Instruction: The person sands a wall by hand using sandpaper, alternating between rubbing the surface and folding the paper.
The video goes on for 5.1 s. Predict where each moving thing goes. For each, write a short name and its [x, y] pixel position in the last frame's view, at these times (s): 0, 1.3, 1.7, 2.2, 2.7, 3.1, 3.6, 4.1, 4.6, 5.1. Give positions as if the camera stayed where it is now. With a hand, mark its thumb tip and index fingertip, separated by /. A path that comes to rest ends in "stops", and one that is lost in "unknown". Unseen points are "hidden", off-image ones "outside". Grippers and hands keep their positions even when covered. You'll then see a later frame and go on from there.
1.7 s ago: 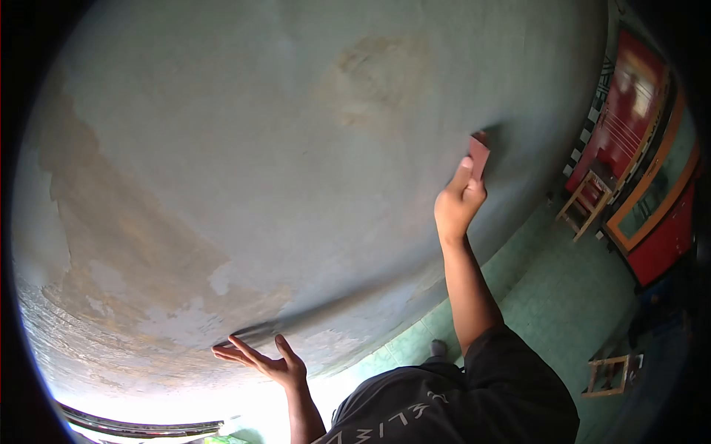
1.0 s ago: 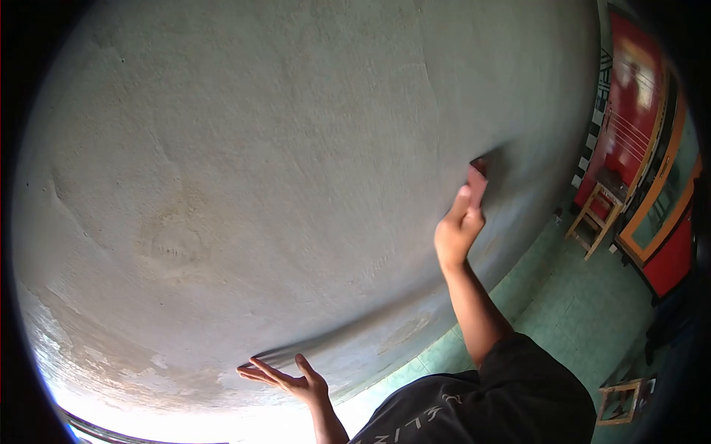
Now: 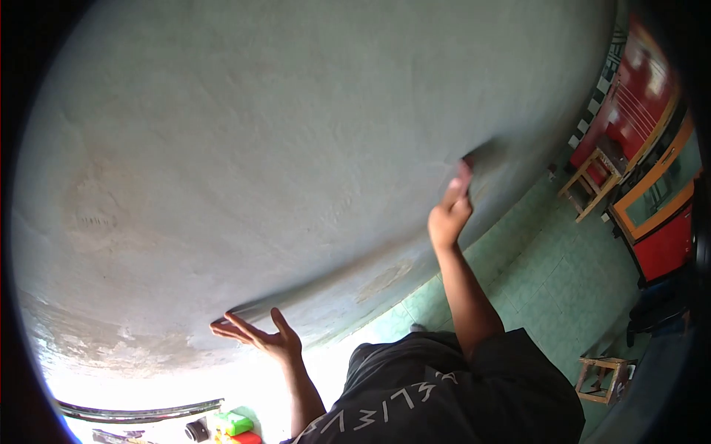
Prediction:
reddish-brown folded sandpaper: [464, 175] [262, 314] [233, 345] [255, 327] [284, 273] [377, 232] [449, 193] [469, 175] [536, 137] [542, 103]
left hand: [273, 307]/[224, 313] [179, 360]/[146, 367] [180, 361]/[148, 366] [179, 362]/[149, 367] [182, 363]/[150, 367] [215, 344]/[177, 343] [252, 305]/[207, 315] [322, 287]/[276, 285] [326, 269]/[268, 283] [441, 173]/[397, 169]
right hand: [448, 184]/[448, 164] [259, 323]/[258, 305] [237, 342]/[220, 339] [254, 334]/[246, 321] [279, 288]/[283, 267] [367, 244]/[378, 221] [450, 193]/[459, 176] [457, 178]/[472, 161] [533, 132]/[535, 130] [535, 108]/[543, 98]

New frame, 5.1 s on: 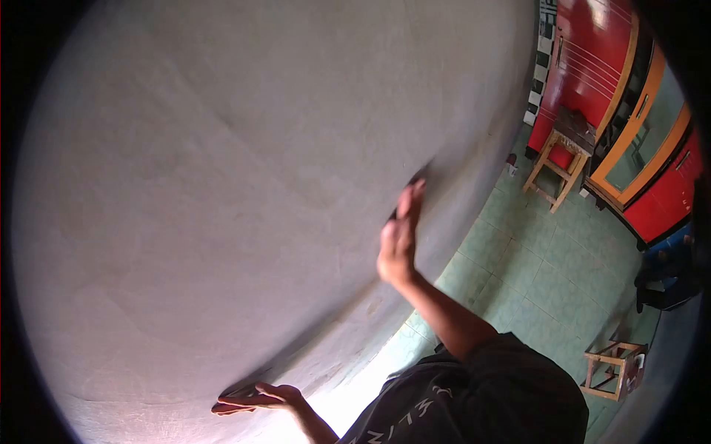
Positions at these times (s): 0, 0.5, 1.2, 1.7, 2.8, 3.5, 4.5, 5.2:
reddish-brown folded sandpaper: [404, 203] [438, 158] [405, 116] [428, 35] [429, 99] [388, 142] [325, 263] [161, 363]
left hand: [255, 385]/[217, 398] [249, 373]/[214, 396] [256, 372]/[218, 394] [259, 371]/[219, 394] unknown
right hand: [386, 226]/[409, 187] [423, 177]/[439, 143] [399, 137]/[395, 94] [398, 57]/[424, 15] [406, 116]/[411, 74] [378, 175]/[373, 138] [312, 272]/[311, 228] [178, 361]/[139, 361]

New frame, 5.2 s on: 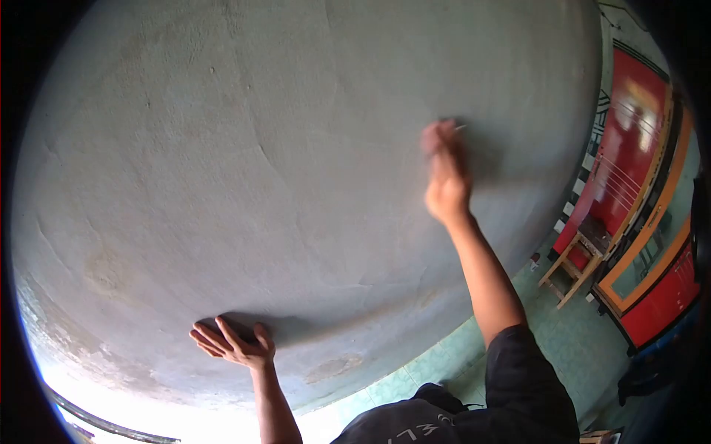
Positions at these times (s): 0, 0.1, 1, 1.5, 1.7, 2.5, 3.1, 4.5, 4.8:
reddish-brown folded sandpaper: [441, 144] [508, 135] [541, 59] [466, 43] [462, 46] [422, 183] [418, 103] outside [373, 166]
left hand: [257, 323]/[213, 316] [256, 324]/[213, 317] [356, 178]/[350, 125] [369, 107]/[336, 43] [330, 110]/[310, 47] [281, 134]/[279, 60] [244, 160]/[244, 82] [220, 212]/[184, 158] [226, 208]/[187, 154]
right hand: [437, 157]/[430, 133] [471, 135]/[479, 111] [483, 89]/[477, 70] [469, 50]/[460, 37] [468, 39]/[456, 32] [419, 165]/[405, 167] [423, 85]/[401, 92] outside [370, 114]/[336, 133]

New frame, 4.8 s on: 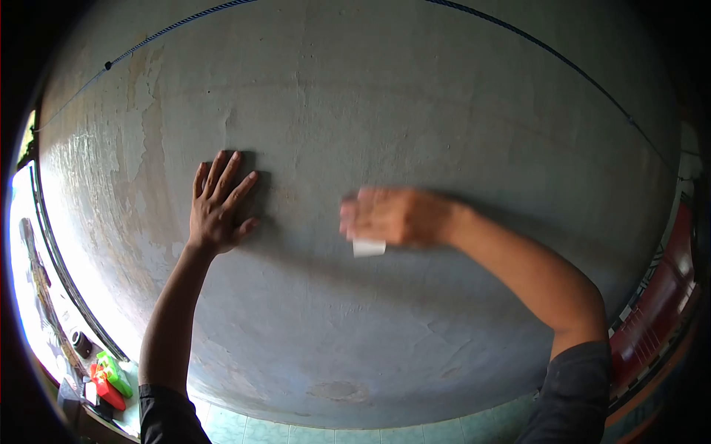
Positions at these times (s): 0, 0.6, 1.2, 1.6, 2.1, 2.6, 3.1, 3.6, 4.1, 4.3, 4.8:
reddish-brown folded sandpaper: [368, 235] [468, 63] [385, 195] [378, 368] [377, 368] [352, 348] [231, 321] [192, 311] [176, 320] [200, 318] [204, 310]
right hand: [379, 197]/[349, 202] [463, 85]/[443, 60] [391, 212]/[376, 193] [382, 374]/[380, 371] [385, 366]/[376, 379] [345, 343]/[345, 342] [223, 316]/[231, 313] [186, 307]/[196, 300] [172, 315]/[177, 318] [202, 312]/[200, 318] [204, 302]/[202, 312]

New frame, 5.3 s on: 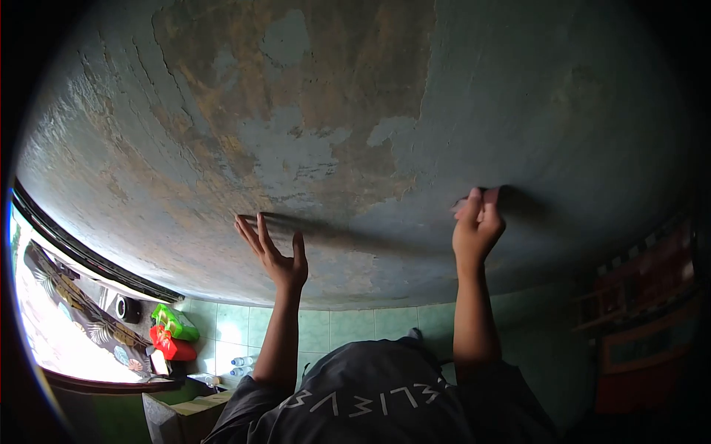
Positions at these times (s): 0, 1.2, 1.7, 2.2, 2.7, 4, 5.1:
reddish-brown folded sandpaper: [477, 199] [516, 231] [552, 235] [575, 233] [578, 236] [617, 233] [617, 233]
left hand: [296, 232]/[260, 213] [351, 252]/[321, 232] [463, 227]/[438, 211] unknown
right hand: [470, 187]/[465, 205] [521, 226]/[518, 217] [561, 231]/[551, 234] [583, 233]/[573, 236] [585, 235]/[574, 235] [620, 233]/[613, 232] [622, 231]/[614, 231]

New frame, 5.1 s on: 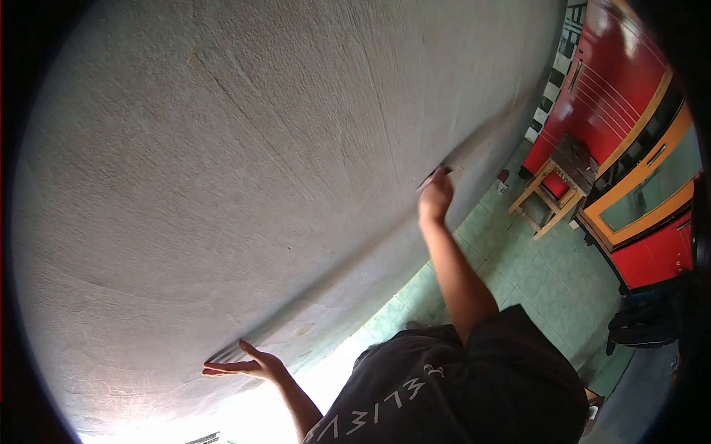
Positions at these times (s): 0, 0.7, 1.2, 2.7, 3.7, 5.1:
reddish-brown folded sandpaper: [432, 178] [403, 218] [387, 233] [350, 253] [311, 288] [237, 357]
right hand: [439, 167]/[426, 177] [412, 208]/[400, 223] [394, 226]/[384, 242] [340, 261]/[344, 253] [302, 294]/[304, 287] [231, 362]/[234, 353]

